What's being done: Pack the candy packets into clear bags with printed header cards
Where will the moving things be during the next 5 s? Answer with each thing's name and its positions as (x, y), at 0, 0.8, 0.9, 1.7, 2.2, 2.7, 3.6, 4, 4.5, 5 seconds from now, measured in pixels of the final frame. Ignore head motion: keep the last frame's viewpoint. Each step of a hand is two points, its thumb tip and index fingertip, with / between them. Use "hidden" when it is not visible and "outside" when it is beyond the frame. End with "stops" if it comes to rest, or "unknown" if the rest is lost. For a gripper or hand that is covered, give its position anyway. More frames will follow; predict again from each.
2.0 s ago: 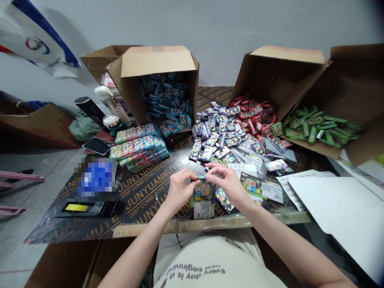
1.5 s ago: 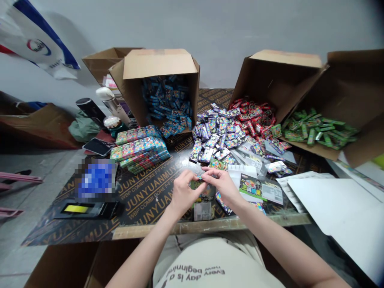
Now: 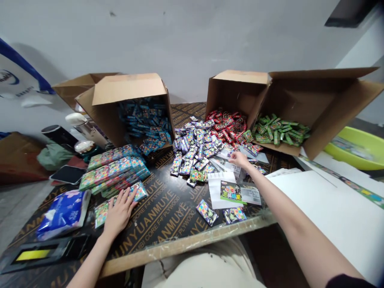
clear candy bag with printed card: (230, 158) (222, 149) (194, 173) (178, 213) (176, 220) (176, 200) (184, 210) (184, 215) (182, 216) (163, 216)
left hand: (135, 203)/(136, 190) (171, 193)/(167, 178) (178, 188)/(186, 174) (187, 216)/(194, 201) (176, 203)/(180, 209) (171, 197)/(173, 199) (177, 196)/(179, 190) (178, 200)/(178, 200) (170, 207)/(171, 208) (136, 218)/(132, 219)
right hand: (229, 161)/(231, 160) (239, 154)/(236, 155) (213, 174)/(213, 175) (189, 212)/(185, 201) (185, 198)/(182, 193) (184, 217)/(181, 210) (190, 191)/(189, 187) (188, 198)/(186, 197) (195, 208)/(190, 191) (182, 183)/(182, 167)

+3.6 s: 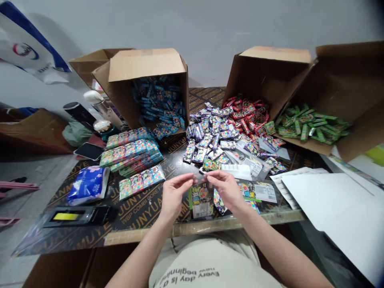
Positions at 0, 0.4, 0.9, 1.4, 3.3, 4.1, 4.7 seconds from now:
clear candy bag with printed card: (202, 198) (201, 202) (198, 203) (175, 199) (173, 203) stops
blue candy packet: hidden hidden hidden hidden hidden (196, 187) (202, 192)
handful of blue candy packets: hidden hidden hidden (169, 126) (176, 133) (174, 149) (174, 149)
left hand: (195, 183)/(196, 178) (196, 187)/(195, 187) (187, 193)/(188, 194) (151, 198)/(148, 198) (185, 126)/(177, 120) (199, 194)/(199, 195) (193, 190)/(196, 187)
right hand: (208, 180)/(207, 176) (206, 187)/(204, 186) (212, 197)/(207, 180) (196, 170)/(197, 155) unknown

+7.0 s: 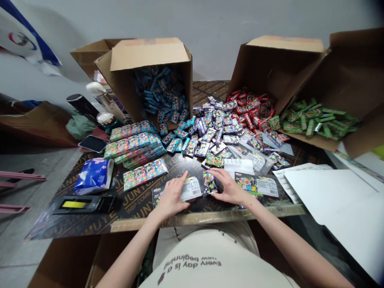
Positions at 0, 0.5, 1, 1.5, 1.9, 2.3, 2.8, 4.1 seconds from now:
clear candy bag with printed card: (179, 191) (176, 196) (177, 194) (182, 187) (188, 186) (192, 182) (192, 178) (180, 186)
purple candy packet: (209, 183) (190, 176) (209, 182) (207, 180) (213, 185) (214, 182) hidden hidden
left hand: (189, 204)/(188, 174) (193, 185)/(190, 179) (191, 204)/(188, 176) (185, 197)/(185, 170) (190, 199)/(191, 170) (191, 197)/(189, 167) (193, 186)/(189, 163) (210, 165)/(214, 169)
right hand: (215, 194)/(207, 173) (213, 184)/(214, 163) (211, 193)/(208, 171) (208, 196)/(208, 167) (214, 205)/(206, 173) (212, 205)/(206, 168) (233, 154)/(234, 144) (216, 177)/(216, 162)

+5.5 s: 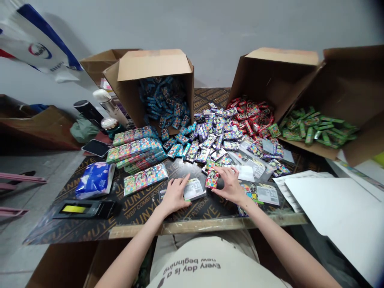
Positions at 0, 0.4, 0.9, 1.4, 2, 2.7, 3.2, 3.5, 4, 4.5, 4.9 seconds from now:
clear candy bag with printed card: (184, 190) (187, 192) (186, 194) (180, 198) (188, 194) (206, 195) (204, 197) (204, 199) (208, 197) stops
red candy packet: (212, 178) (207, 190) hidden hidden hidden hidden hidden hidden hidden hidden hidden
green candy packet: (213, 165) (213, 165) (211, 167) (203, 183) (208, 193) hidden hidden hidden hidden hidden hidden
left hand: (191, 204)/(189, 174) (188, 204)/(188, 174) (193, 203)/(191, 179) (201, 187)/(200, 191) (188, 207)/(191, 180) (196, 175)/(200, 179) (194, 179)/(197, 178) (200, 180)/(199, 179) (200, 181)/(200, 182) (197, 182)/(209, 180) (197, 180)/(206, 178)
right hand: (214, 190)/(214, 170) (209, 204)/(209, 173) (215, 175)/(209, 157) (209, 196)/(208, 166) (211, 205)/(203, 179) (213, 170)/(218, 160) (209, 177)/(210, 174) (209, 178)/(208, 176) (211, 177)/(209, 178) (237, 164)/(236, 159) (237, 170)/(235, 171)

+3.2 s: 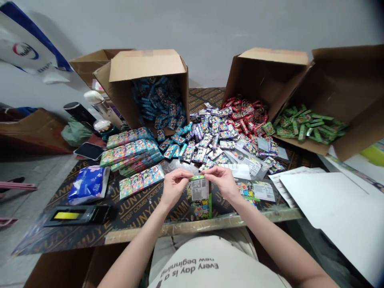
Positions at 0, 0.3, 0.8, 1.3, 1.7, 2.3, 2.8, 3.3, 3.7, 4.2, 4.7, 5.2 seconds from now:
clear candy bag with printed card: (200, 197) (200, 199) (204, 197) (204, 197) (203, 197) (200, 200) (196, 194) (191, 190) (195, 185) (201, 198) stops
left hand: (191, 179)/(193, 178) (197, 180)/(195, 179) (196, 181)/(197, 182) (194, 182)/(205, 180) (194, 180)/(202, 178) (198, 185)/(197, 185) (189, 183)/(188, 175) (192, 212)/(204, 194) (203, 184)/(206, 172) (197, 183)/(199, 179) (197, 183)/(197, 180) (201, 180)/(196, 182)
right hand: (205, 176)/(206, 174) (205, 178)/(204, 176) (207, 177)/(205, 177) (233, 163)/(231, 158) (233, 168)/(231, 170) (198, 177)/(201, 180) (220, 161)/(217, 155) (237, 167)/(234, 169) (232, 164)/(234, 156) (210, 176)/(207, 166) (200, 176)/(203, 179) (199, 177)/(203, 177)

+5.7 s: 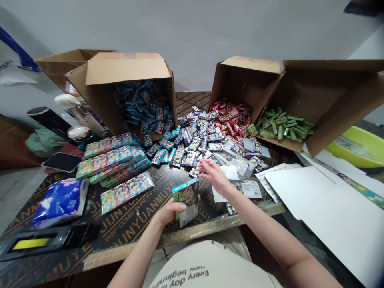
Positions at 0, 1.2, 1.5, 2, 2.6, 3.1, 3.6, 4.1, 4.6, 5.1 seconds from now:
clear candy bag with printed card: (187, 202) (124, 189) stops
clear candy bag with printed card: (235, 162) (234, 154) (234, 153) (216, 154) (189, 204) (188, 215) (189, 204) (189, 193) (192, 203) (197, 205)
left hand: (188, 207)/(196, 193) (140, 190)/(138, 180) (158, 192)/(156, 184) (168, 178)/(176, 170) (186, 194)/(198, 190) (191, 201)/(198, 194) (183, 191)/(179, 204) (189, 201)/(191, 192) (184, 181)/(193, 180) (192, 186)/(192, 182)

